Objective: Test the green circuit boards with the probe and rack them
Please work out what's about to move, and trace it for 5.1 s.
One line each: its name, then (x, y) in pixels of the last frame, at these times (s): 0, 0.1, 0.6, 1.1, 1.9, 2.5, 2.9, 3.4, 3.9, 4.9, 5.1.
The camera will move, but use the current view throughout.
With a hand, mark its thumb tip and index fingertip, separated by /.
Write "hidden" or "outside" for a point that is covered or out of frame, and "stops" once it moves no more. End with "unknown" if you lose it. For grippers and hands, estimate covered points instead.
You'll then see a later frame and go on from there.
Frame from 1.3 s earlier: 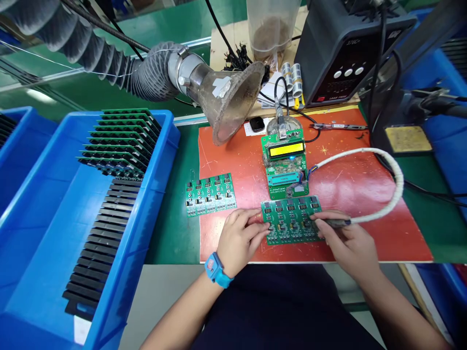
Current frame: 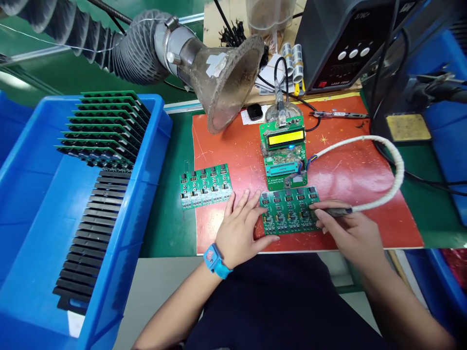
test probe with white-wrapped cable: (339, 211) (339, 212) (324, 215) (320, 214) (321, 215) (321, 215) (321, 215) (321, 215) (321, 215) (306, 218) (305, 218)
right hand: (318, 210)/(314, 209) (317, 210)/(313, 208) (306, 213)/(301, 212) (303, 211)/(300, 217) (305, 211)/(302, 220) (305, 212)/(301, 220) (305, 212)/(301, 220) (306, 213)/(301, 221) (305, 212)/(300, 217) (291, 216)/(286, 214) (289, 215)/(284, 213)

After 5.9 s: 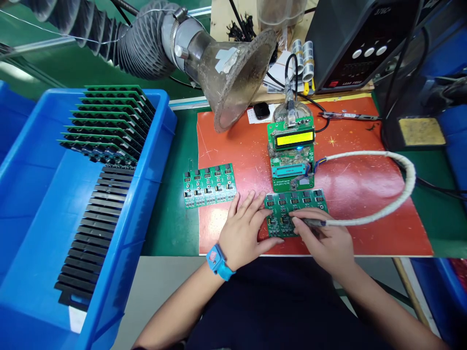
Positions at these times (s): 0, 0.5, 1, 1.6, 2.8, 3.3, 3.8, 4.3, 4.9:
test probe with white-wrapped cable: (314, 223) (314, 222) (314, 223) (314, 222) (301, 224) (296, 223) stops
right hand: (298, 218)/(293, 217) (297, 219)/(292, 218) (297, 219)/(292, 217) (297, 218)/(292, 218) (286, 220)/(282, 220) (282, 220)/(278, 218) stops

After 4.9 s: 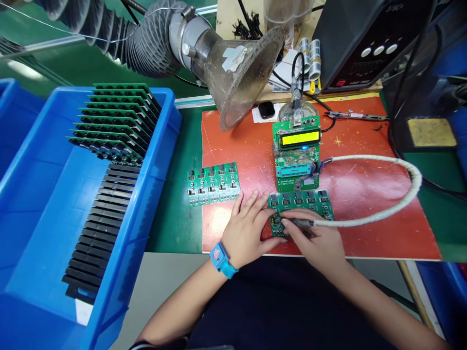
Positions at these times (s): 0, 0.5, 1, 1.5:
left hand: (285, 239)/(275, 212) (282, 236)/(275, 213) (273, 202)/(275, 195) (277, 199)/(274, 194)

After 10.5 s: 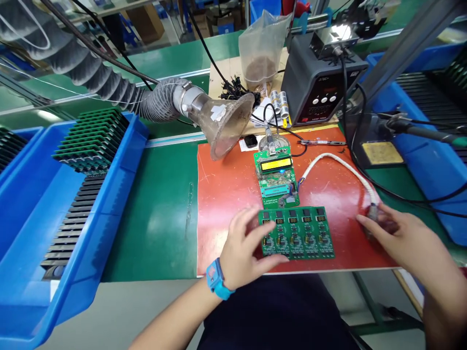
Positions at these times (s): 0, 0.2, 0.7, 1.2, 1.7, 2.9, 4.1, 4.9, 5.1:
test probe with white-wrapped cable: (372, 218) (376, 225) (370, 244) (366, 248) (364, 251) (363, 251) (363, 251) (367, 247) (356, 249)
left hand: (289, 262)/(276, 222) (306, 269)/(311, 240) (310, 261)/(309, 236) (307, 263)/(308, 236) (290, 266)/(287, 241) (278, 269)/(282, 238) (279, 270)/(268, 239) (278, 265)/(268, 239) (278, 266)/(268, 240)
right hand: (357, 215)/(372, 211) (364, 219)/(364, 215) (347, 244)/(353, 238) (344, 248)/(351, 245) (338, 247)/(347, 244) (338, 249)/(348, 247) (337, 249)/(351, 249) (344, 245)/(354, 240) (336, 247)/(345, 242)

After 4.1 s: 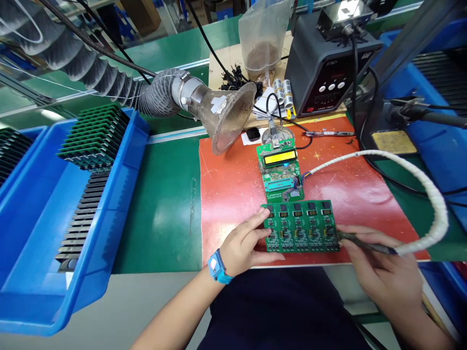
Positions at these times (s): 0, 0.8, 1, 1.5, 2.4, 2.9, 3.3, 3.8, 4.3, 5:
test probe with white-wrapped cable: (371, 245) (375, 241) (364, 242) (357, 242) (354, 243) (353, 243) (352, 243) (352, 244) (353, 243) (355, 241)
right hand: (343, 243)/(358, 243) (351, 239)/(362, 234) (342, 241)/(351, 236) (337, 241)/(345, 238) unknown

